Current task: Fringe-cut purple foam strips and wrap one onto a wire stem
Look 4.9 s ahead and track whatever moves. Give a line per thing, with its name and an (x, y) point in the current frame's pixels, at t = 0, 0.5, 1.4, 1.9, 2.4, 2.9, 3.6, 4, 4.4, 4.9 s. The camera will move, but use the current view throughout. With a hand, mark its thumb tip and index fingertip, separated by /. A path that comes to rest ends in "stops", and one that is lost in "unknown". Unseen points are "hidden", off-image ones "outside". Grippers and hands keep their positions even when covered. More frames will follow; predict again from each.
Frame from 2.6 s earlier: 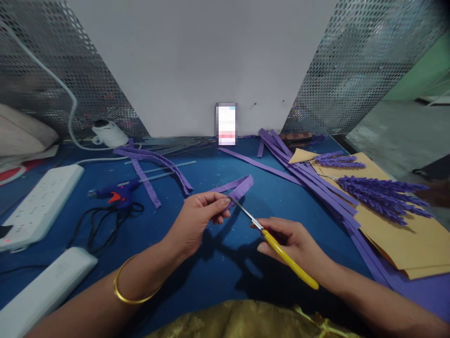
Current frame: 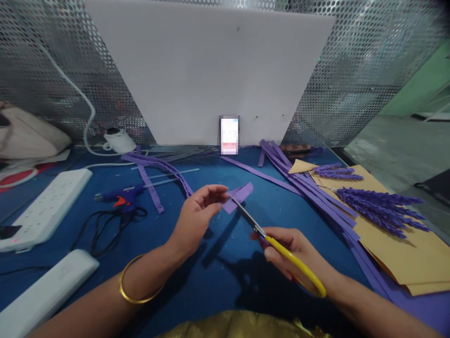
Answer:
scissors with yellow and red handles: (272, 243) (287, 242) (275, 238) (273, 244) stops
fringed purple foam strip: (239, 194) (226, 219) (227, 225) (230, 231) stops
left hand: (226, 200)/(230, 192) (231, 202)/(233, 202) (232, 209)/(238, 214) (239, 210)/(237, 215) (240, 210)/(238, 216) (237, 208)/(238, 216) (238, 209)/(237, 218) (237, 207)/(236, 218) (237, 207)/(236, 215) (237, 206)/(237, 214)
right hand: (260, 255)/(249, 245) (304, 238)/(262, 249) (261, 249)/(259, 225) (257, 253)/(256, 229) (259, 254)/(257, 234) (257, 253)/(255, 230) (256, 254)/(253, 235) (256, 254)/(255, 248) (257, 251)/(254, 240) (256, 254)/(252, 232)

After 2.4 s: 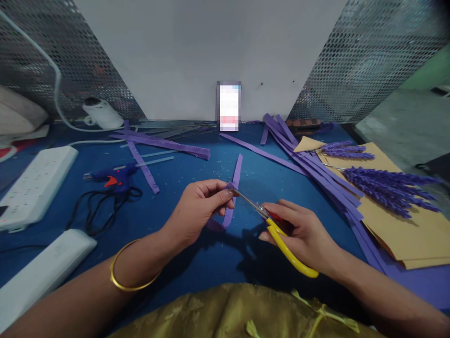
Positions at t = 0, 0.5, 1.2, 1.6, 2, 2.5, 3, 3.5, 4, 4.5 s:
right hand: (259, 234)/(257, 214) (257, 233)/(255, 211) (256, 234)/(253, 216) (256, 234)/(255, 228) (257, 231)/(254, 220) (256, 234)/(252, 212) (256, 234)/(253, 213) (253, 233)/(256, 228) (251, 232)/(251, 225) (251, 232)/(248, 222)

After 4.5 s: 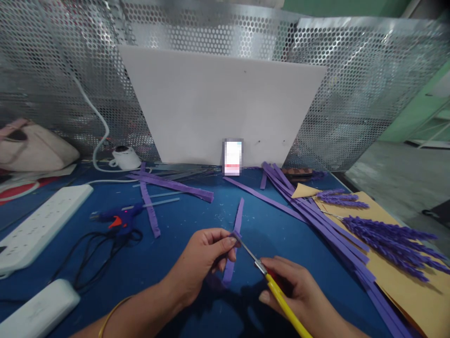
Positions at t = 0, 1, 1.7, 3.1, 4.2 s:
right hand: (256, 293)/(253, 278) (256, 294)/(256, 282) (256, 294)/(260, 286) (259, 292)/(257, 277) (261, 298)/(259, 291)

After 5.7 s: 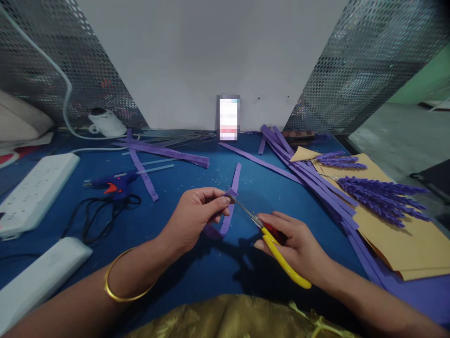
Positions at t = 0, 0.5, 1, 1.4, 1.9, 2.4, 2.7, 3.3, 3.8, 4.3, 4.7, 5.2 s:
right hand: (254, 242)/(252, 228) (254, 244)/(251, 231) (257, 247)/(250, 238) (254, 244)/(250, 222) (255, 244)/(252, 227) (254, 244)/(252, 227) (255, 244)/(252, 230) (256, 245)/(253, 236) (255, 245)/(251, 222) (256, 244)/(252, 228) (254, 244)/(251, 227) (256, 246)/(251, 237)

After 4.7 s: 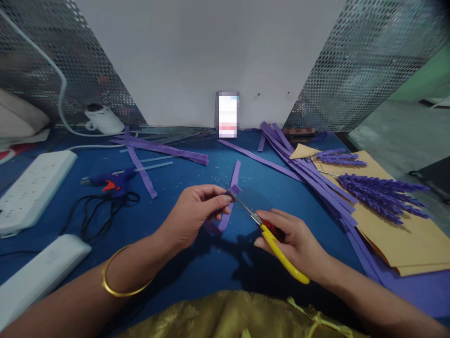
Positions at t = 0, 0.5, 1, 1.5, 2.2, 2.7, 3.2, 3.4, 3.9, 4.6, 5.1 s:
right hand: (253, 241)/(250, 224) (255, 242)/(250, 234) (253, 242)/(251, 220) (255, 241)/(251, 221) (255, 241)/(252, 227) (257, 243)/(255, 237) (254, 242)/(252, 216) (254, 240)/(253, 218) (256, 237)/(255, 218) (255, 239)/(254, 223) (255, 238)/(254, 228)

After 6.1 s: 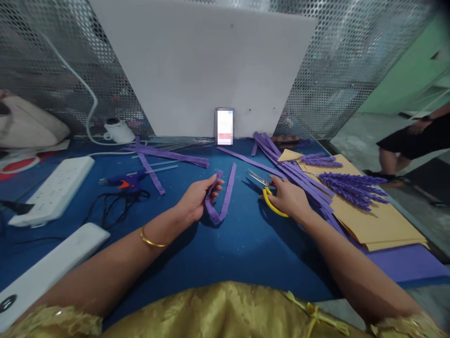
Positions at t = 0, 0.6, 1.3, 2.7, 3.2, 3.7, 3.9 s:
fringed purple foam strip: (217, 216) (219, 209) hidden (211, 228) (214, 229) (212, 230) (213, 232)
right hand: (260, 194)/(269, 180) (269, 190)/(272, 183) unknown

